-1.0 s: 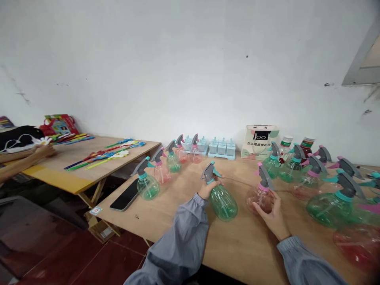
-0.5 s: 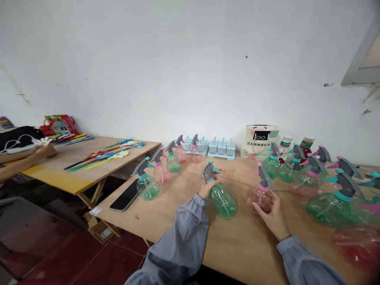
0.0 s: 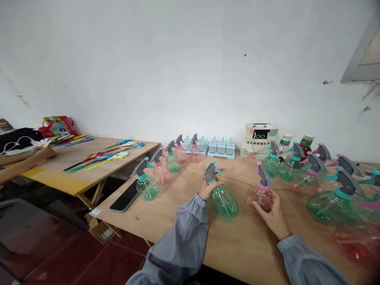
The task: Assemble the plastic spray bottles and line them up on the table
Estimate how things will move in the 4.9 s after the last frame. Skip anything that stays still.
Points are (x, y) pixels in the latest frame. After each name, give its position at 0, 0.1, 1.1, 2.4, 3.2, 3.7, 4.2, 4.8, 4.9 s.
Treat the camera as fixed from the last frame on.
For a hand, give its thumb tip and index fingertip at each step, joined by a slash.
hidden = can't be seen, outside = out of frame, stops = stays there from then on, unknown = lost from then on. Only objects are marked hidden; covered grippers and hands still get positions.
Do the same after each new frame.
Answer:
green spray bottle: (222, 196) (222, 196) (192, 177) (186, 161) stops
pink spray bottle: (261, 195) (261, 195) (261, 195) (260, 196) (259, 196) (239, 196) (230, 196) (229, 192) (230, 186)
green spray bottle: (271, 162) (271, 162) (271, 162) (271, 162) (271, 162) (271, 162) (270, 163) (261, 186) (261, 191)
left hand: (222, 181)/(220, 171) (222, 181)/(220, 173) (201, 167)/(197, 163) (192, 162)/(185, 158) unknown
right hand: (253, 202)/(267, 188) (253, 202)/(267, 189) (254, 202)/(267, 188) (254, 201)/(267, 189) (253, 203)/(267, 189) (236, 208)/(246, 187) (264, 166)/(280, 161) (254, 192)/(270, 180) (254, 198)/(268, 185)

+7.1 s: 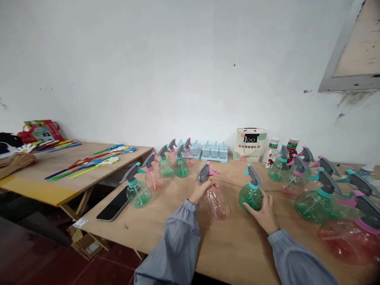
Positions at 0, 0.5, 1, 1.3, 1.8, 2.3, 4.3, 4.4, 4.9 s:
pink spray bottle: (216, 198) (217, 202) (219, 203) (218, 202) (177, 188) (170, 178) stops
green spray bottle: (251, 195) (249, 195) (250, 194) (250, 194) (250, 195) (249, 195) (221, 202) stops
pink spray bottle: (349, 234) (349, 234) (349, 234) (349, 234) (349, 234) (349, 234) (277, 217) (261, 199) (251, 192)
left hand: (216, 181)/(215, 179) (217, 184)/(217, 180) (219, 184)/(220, 184) (219, 184)/(218, 182) (183, 171)/(182, 168) (173, 161)/(171, 158) (227, 186)/(223, 172) (225, 184)/(221, 171) (223, 184)/(219, 179)
right hand: (244, 202)/(257, 188) (244, 202)/(256, 188) (244, 203)/(257, 188) (244, 202)/(256, 188) (244, 202)/(256, 188) (244, 202)/(256, 188) (272, 221)/(283, 206) (256, 207)/(266, 193) (245, 198)/(255, 186)

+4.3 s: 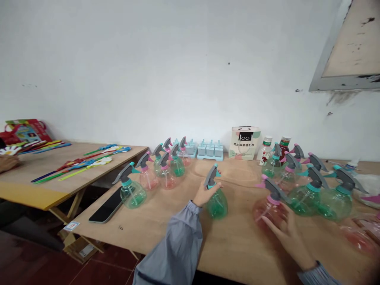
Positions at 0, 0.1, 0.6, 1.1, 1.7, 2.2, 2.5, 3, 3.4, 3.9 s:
green spray bottle: (216, 199) (215, 199) (215, 199) (216, 200) (217, 201) (217, 200) (204, 197) (153, 195) (155, 194) (153, 192)
pink spray bottle: (270, 211) (255, 195) (245, 188) (246, 189) (245, 190) (246, 190) (246, 191) (246, 189) (246, 190) (240, 191)
left hand: (222, 183)/(218, 169) (220, 181)/(217, 168) (218, 181)/(215, 177) (218, 182)/(215, 178) (218, 183)/(215, 178) (216, 181)/(213, 178) (209, 182)/(207, 179) (158, 179)/(154, 174) (158, 175)/(140, 174) (172, 185)/(155, 184)
right hand: (265, 216)/(276, 201) (250, 203)/(260, 189) (240, 195)/(249, 183) (241, 196)/(250, 184) (241, 196)/(250, 183) (242, 196)/(250, 183) (242, 197)/(250, 183) (242, 196)/(251, 183) (242, 196)/(251, 183) (240, 197)/(245, 184)

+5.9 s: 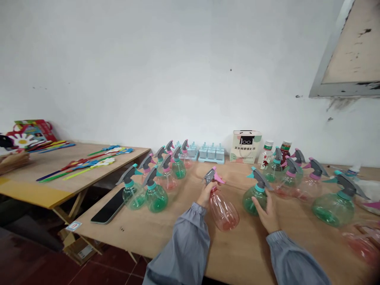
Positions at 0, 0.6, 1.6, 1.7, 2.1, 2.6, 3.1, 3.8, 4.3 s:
pink spray bottle: (223, 207) (224, 209) (203, 188) (201, 185) (200, 181) (199, 165) (199, 157) stops
green spray bottle: (255, 197) (256, 197) (255, 197) (255, 196) (255, 197) (255, 197) (253, 198) (234, 196) (215, 200)
left hand: (219, 181)/(220, 180) (221, 185)/(221, 182) (210, 177)/(209, 172) (206, 173)/(205, 172) (205, 179)/(191, 168) (202, 173)/(195, 165) (203, 166)/(195, 160) (244, 197)/(233, 174) (220, 187)/(214, 173)
right hand: (254, 198)/(261, 188) (254, 198)/(262, 187) (254, 197)/(261, 188) (254, 197)/(261, 188) (253, 197)/(260, 188) (253, 198)/(260, 189) (252, 199)/(257, 191) (234, 205)/(238, 191) (278, 180)/(301, 178)

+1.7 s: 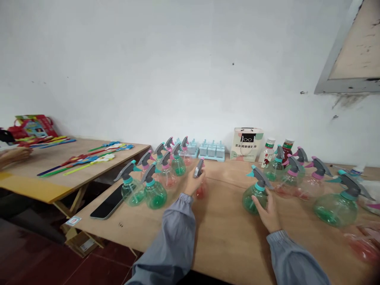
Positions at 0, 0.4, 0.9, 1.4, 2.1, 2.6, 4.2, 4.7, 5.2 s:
pink spray bottle: (199, 184) (199, 179) (199, 163) (199, 155) stops
green spray bottle: (255, 195) (255, 196) (255, 196) (253, 197) (234, 195) (214, 198) (217, 208) (219, 209) (205, 191)
pink spray bottle: (287, 181) (287, 181) (287, 181) (287, 181) (287, 181) (290, 181) (253, 194) stops
left hand: (205, 171)/(204, 170) (204, 177)/(191, 165) (202, 171)/(195, 163) (202, 164)/(194, 158) (244, 196)/(233, 173) (219, 185)/(214, 171) (218, 187)/(219, 182) (219, 188)/(220, 182) (211, 177)/(208, 174)
right hand: (253, 196)/(261, 186) (253, 196)/(261, 187) (253, 196)/(260, 188) (251, 198)/(257, 190) (233, 204)/(238, 189) (279, 179)/(302, 177) (245, 201)/(261, 188) stops

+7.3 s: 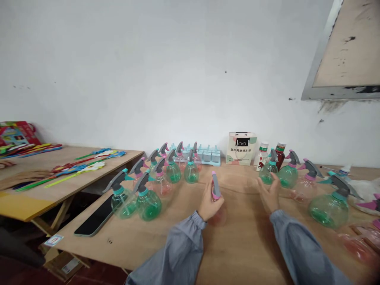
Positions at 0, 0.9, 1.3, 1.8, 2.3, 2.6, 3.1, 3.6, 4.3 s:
pink spray bottle: (216, 206) (214, 207) (216, 210) (215, 212) (215, 211) (218, 212) (196, 188) (182, 180) (183, 180)
green spray bottle: (268, 171) (249, 198) (248, 200) (247, 200) (246, 200) stops
left hand: (223, 199)/(217, 177) (212, 186)/(213, 180) (215, 189)/(215, 184) (216, 191)/(214, 188) (215, 191)/(213, 190) (218, 193)/(219, 187) (203, 181)/(200, 178) (187, 171)/(185, 169) (189, 170)/(182, 164)
right hand: (258, 180)/(270, 173) (247, 206)/(259, 193) (248, 208)/(257, 194) (247, 208)/(256, 194) (246, 208)/(255, 194) stops

